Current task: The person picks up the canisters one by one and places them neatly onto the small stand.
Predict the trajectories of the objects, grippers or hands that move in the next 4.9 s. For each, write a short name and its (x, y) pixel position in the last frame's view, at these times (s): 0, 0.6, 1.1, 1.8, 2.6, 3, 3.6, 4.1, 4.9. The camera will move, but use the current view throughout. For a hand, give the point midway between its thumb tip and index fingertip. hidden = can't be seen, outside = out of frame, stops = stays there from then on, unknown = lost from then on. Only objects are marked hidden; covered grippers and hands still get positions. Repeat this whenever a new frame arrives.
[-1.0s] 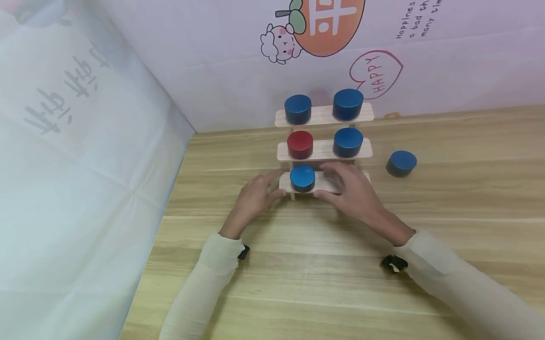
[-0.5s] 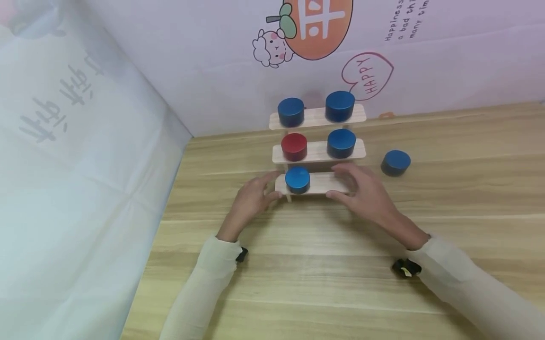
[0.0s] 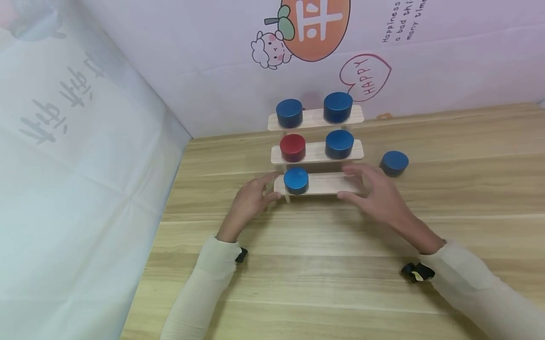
right hand: (345, 181) (376, 180) (389, 179) (413, 177) (440, 168) (442, 163) (430, 160) (417, 158) (398, 157)

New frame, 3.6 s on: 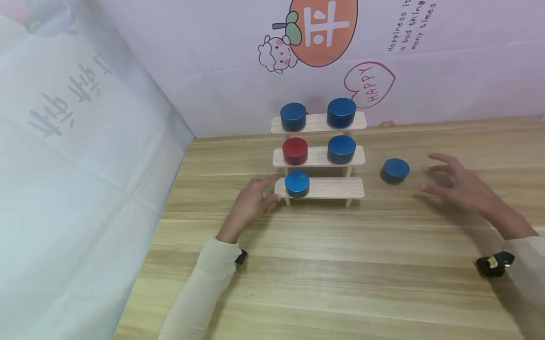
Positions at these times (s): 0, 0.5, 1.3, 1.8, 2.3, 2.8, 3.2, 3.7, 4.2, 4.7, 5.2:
blue round canister: (395, 171) (395, 171) (395, 171) (394, 170) (396, 171) (400, 170) (406, 171) (400, 174) (387, 176) (375, 177) (365, 178)
right hand: (431, 168) (419, 165) (400, 164) (396, 167) (397, 168) (401, 168) (408, 170) (401, 173) (388, 174) (378, 176) (367, 177)

